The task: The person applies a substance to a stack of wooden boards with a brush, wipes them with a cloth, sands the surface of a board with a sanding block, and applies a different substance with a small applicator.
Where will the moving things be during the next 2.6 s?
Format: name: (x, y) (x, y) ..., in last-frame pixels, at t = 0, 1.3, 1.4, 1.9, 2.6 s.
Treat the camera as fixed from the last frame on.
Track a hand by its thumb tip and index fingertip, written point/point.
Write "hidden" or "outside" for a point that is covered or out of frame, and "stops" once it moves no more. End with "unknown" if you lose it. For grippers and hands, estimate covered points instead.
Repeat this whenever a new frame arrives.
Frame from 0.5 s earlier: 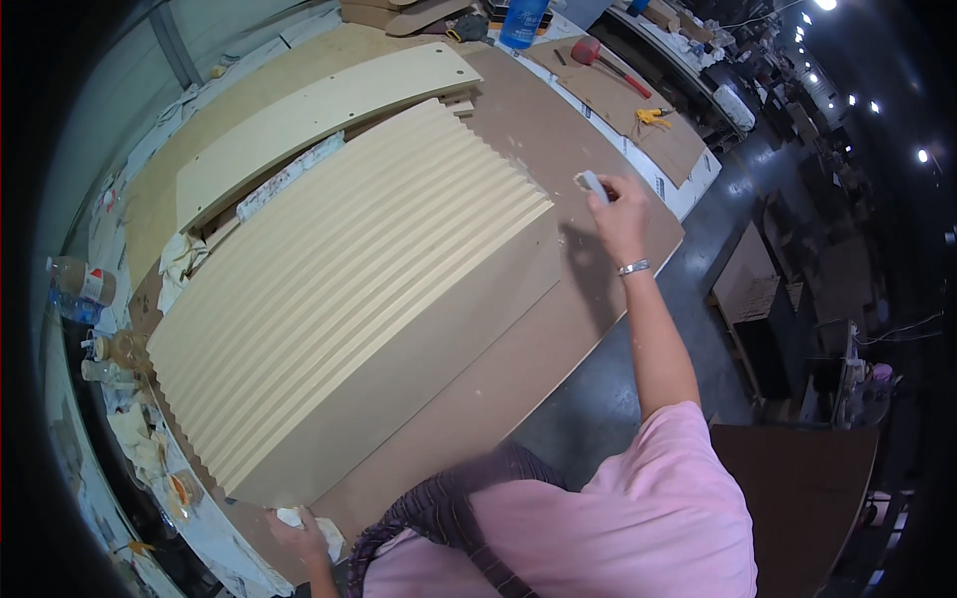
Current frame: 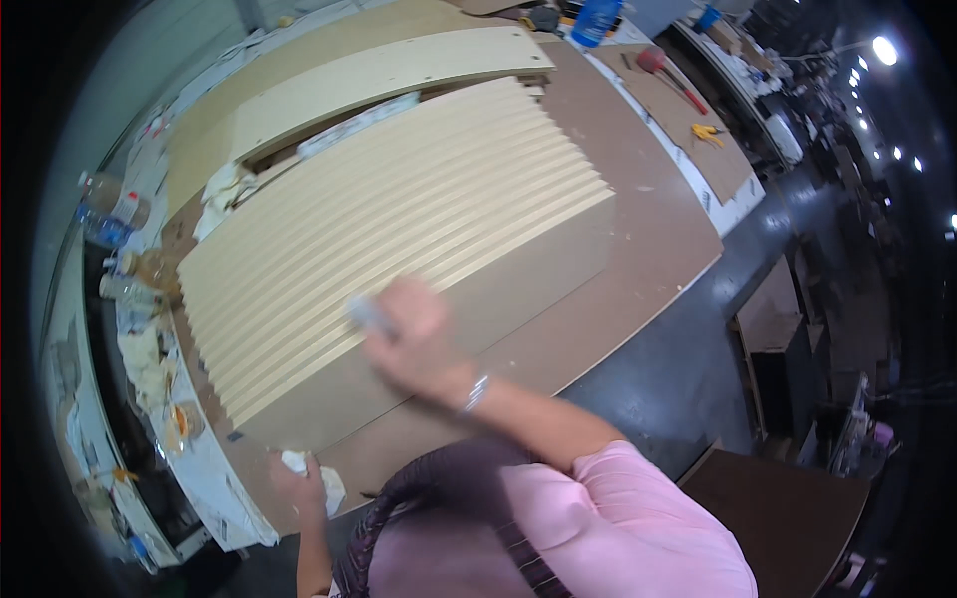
small grey-white sanding block: (368, 314) (287, 263) (257, 298) (201, 331) (222, 283)
left hand: (309, 460)/(278, 450) (340, 459)/(316, 447) stops
right hand: (381, 325)/(388, 316) (274, 271)/(291, 281) (253, 303)/(269, 309) (206, 324)/(222, 324) (228, 293)/(223, 283)

